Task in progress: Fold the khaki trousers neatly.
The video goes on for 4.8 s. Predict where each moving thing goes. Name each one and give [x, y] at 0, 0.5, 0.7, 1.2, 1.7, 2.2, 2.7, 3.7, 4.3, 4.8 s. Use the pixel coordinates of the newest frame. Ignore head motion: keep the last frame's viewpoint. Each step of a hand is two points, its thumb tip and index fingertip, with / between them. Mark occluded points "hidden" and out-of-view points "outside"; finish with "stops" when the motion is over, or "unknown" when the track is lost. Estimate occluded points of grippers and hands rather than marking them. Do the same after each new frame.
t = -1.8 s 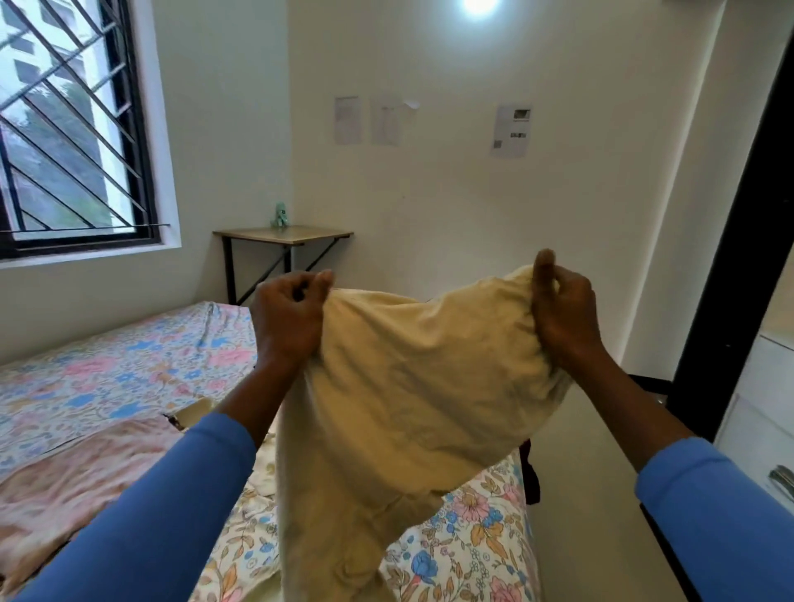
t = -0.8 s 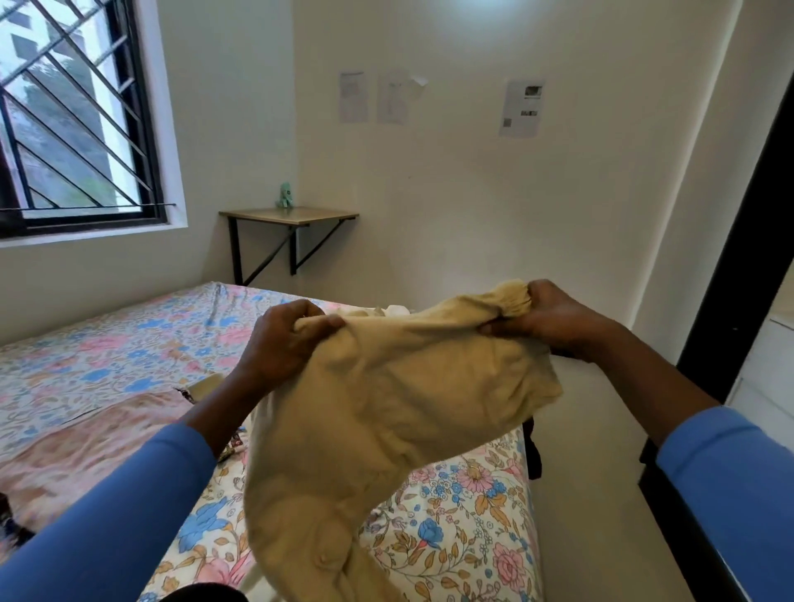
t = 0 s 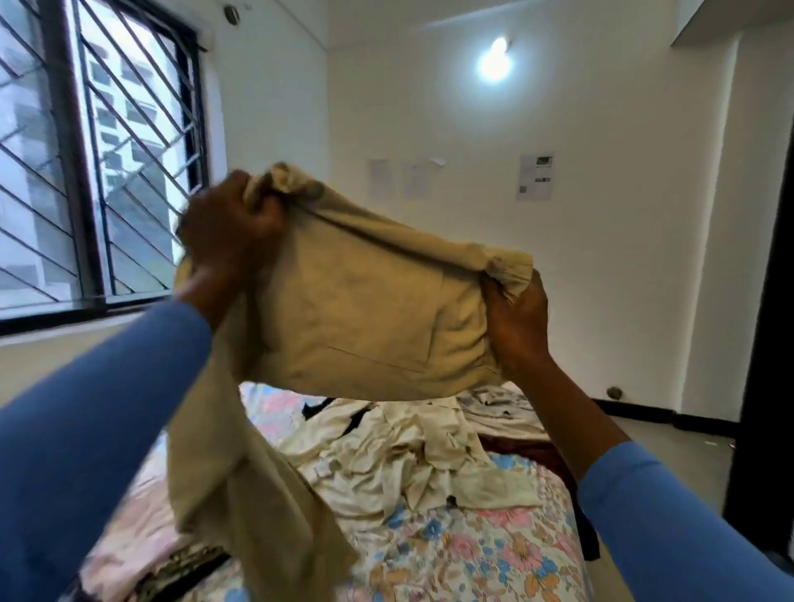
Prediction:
khaki trousers: [329, 310] [455, 506] [464, 573] [445, 567] [399, 546] [416, 535] [422, 534] [401, 535] [379, 535] [366, 531]
left hand: [277, 178]/[255, 192] [444, 399]/[416, 409] [459, 495]/[447, 502] [452, 494]/[443, 478] [314, 510]/[309, 490] [375, 547]/[371, 543] [274, 521]/[284, 493] [234, 471]/[245, 468] unknown
right hand: [485, 268]/[501, 266] [604, 493]/[596, 535] [624, 573]/outside [595, 538]/[612, 531] [374, 522]/[384, 502] [375, 534]/[376, 504] [383, 543]/[376, 537] [415, 471]/[415, 466] [386, 479]/[396, 475] [397, 474]/[402, 467]

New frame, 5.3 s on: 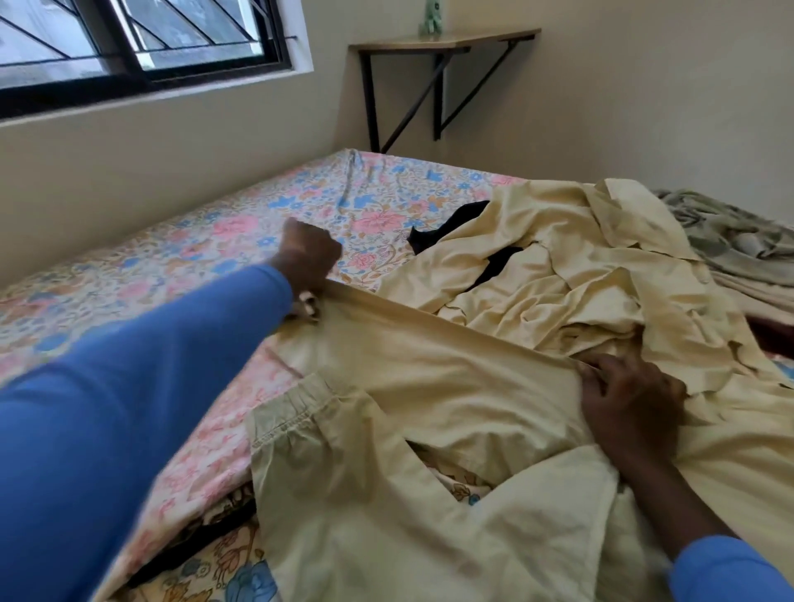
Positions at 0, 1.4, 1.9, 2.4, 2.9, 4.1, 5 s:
khaki trousers: [540, 465] [625, 527] [539, 433] [531, 426] [576, 452] [784, 572] outside
left hand: [319, 277]/[317, 269] [330, 370]/[309, 329] [302, 284]/[281, 270] [298, 295]/[273, 304] [339, 236]/[326, 245] [493, 504]/[509, 441] [580, 420]/[525, 362]
right hand: [587, 371]/[593, 372] [629, 469]/[608, 456] [576, 389]/[583, 394] [578, 368]/[592, 377] [568, 405]/[558, 398] outside outside

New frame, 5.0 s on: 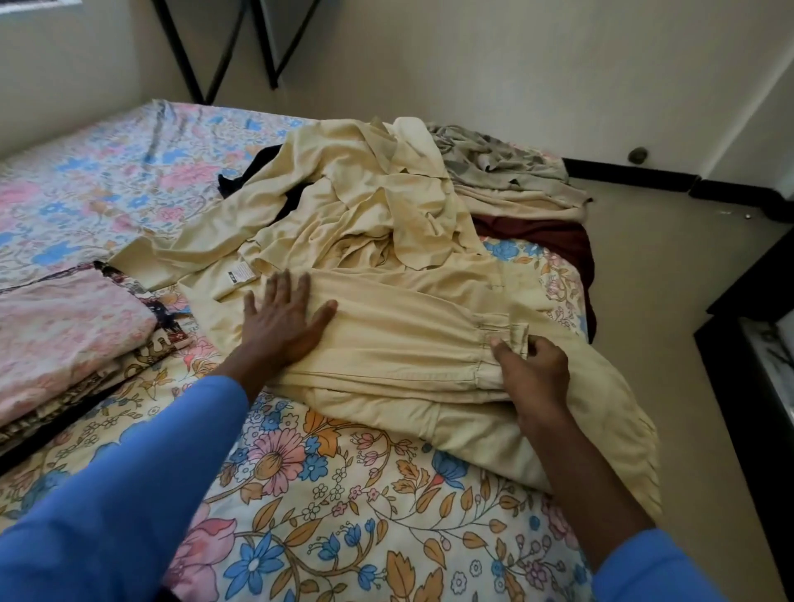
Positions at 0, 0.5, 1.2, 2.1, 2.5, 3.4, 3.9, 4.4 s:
khaki trousers: [459, 366] [443, 368] [419, 362] [430, 364] [439, 361] [544, 381] [551, 386] [566, 392]
left hand: [334, 300]/[305, 271] [288, 301]/[301, 317] [337, 325]/[336, 300] [318, 308]/[284, 301] [281, 298]/[273, 291] [673, 476]/[642, 422] [563, 480]/[553, 388] [548, 485]/[538, 385]
right hand: [494, 335]/[504, 341] [368, 290]/[388, 273] [316, 353]/[367, 300] [370, 344]/[379, 308] [414, 361]/[425, 333] [642, 410]/[597, 441] [647, 386]/[638, 410] [643, 421]/[651, 415]

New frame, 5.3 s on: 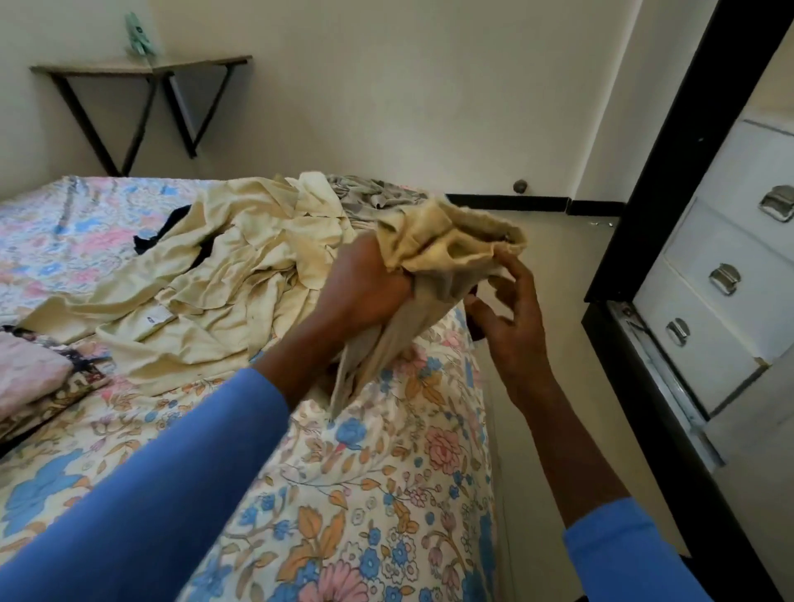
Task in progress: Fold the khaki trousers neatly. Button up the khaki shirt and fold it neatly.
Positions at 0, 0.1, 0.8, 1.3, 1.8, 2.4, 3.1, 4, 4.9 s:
khaki trousers: [416, 279] [374, 286] [336, 409] [347, 401] [341, 413] [340, 410] [147, 332] outside outside
left hand: [405, 268]/[409, 244] [334, 235]/[336, 203] [259, 419]/[198, 438] [222, 493]/[219, 446] [235, 411]/[187, 448] [239, 395]/[212, 416] outside outside [226, 354]/[202, 338]
right hand: [467, 289]/[490, 254] [434, 264]/[485, 213] [410, 412]/[427, 441] [436, 369]/[453, 397] [393, 373]/[410, 407] [348, 380]/[387, 385] [76, 310]/[120, 296] [109, 368]/[127, 348] [213, 296]/[217, 291]

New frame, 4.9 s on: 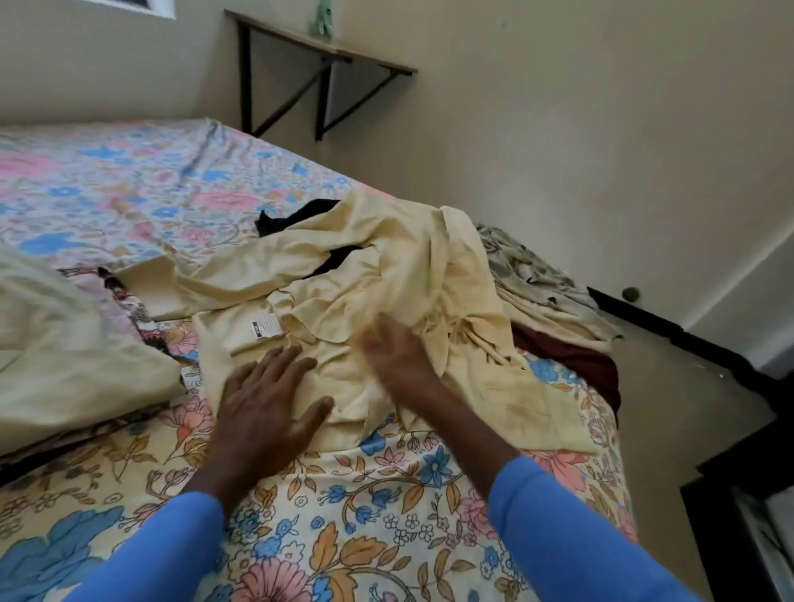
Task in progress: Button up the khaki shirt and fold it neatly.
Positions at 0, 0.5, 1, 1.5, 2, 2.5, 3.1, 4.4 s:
khaki button-up shirt: [366, 323] [352, 337] [336, 354] [370, 467] [400, 470] [478, 509] [711, 296] outside

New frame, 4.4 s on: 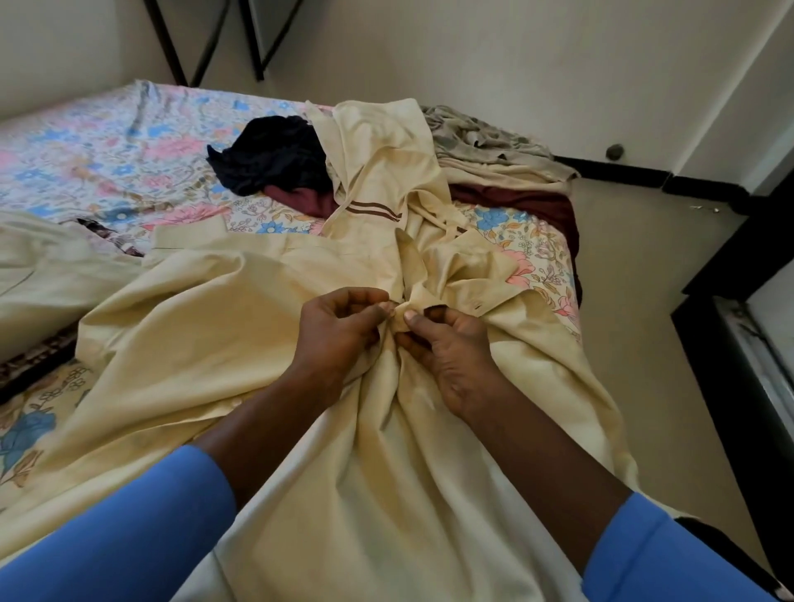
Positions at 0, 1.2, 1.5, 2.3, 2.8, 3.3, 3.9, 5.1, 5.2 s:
khaki button-up shirt: [366, 403] [371, 422] [370, 422] [365, 419] [365, 415] [365, 414] [365, 395] [365, 411] [366, 409]
left hand: [388, 309]/[385, 302] [400, 324]/[403, 314] [403, 321]/[400, 312] [406, 338]/[408, 308] [406, 324]/[402, 308] [399, 331]/[391, 309] [394, 299]/[387, 302] [394, 320]/[392, 322] [396, 317]/[393, 323]
right hand: [403, 314]/[408, 320] [403, 329]/[406, 334] [399, 329]/[402, 332] [423, 319]/[432, 331] [415, 313]/[411, 313] [431, 253]/[422, 273] [441, 318]/[438, 301] [399, 323]/[401, 321] [401, 320]/[402, 319]

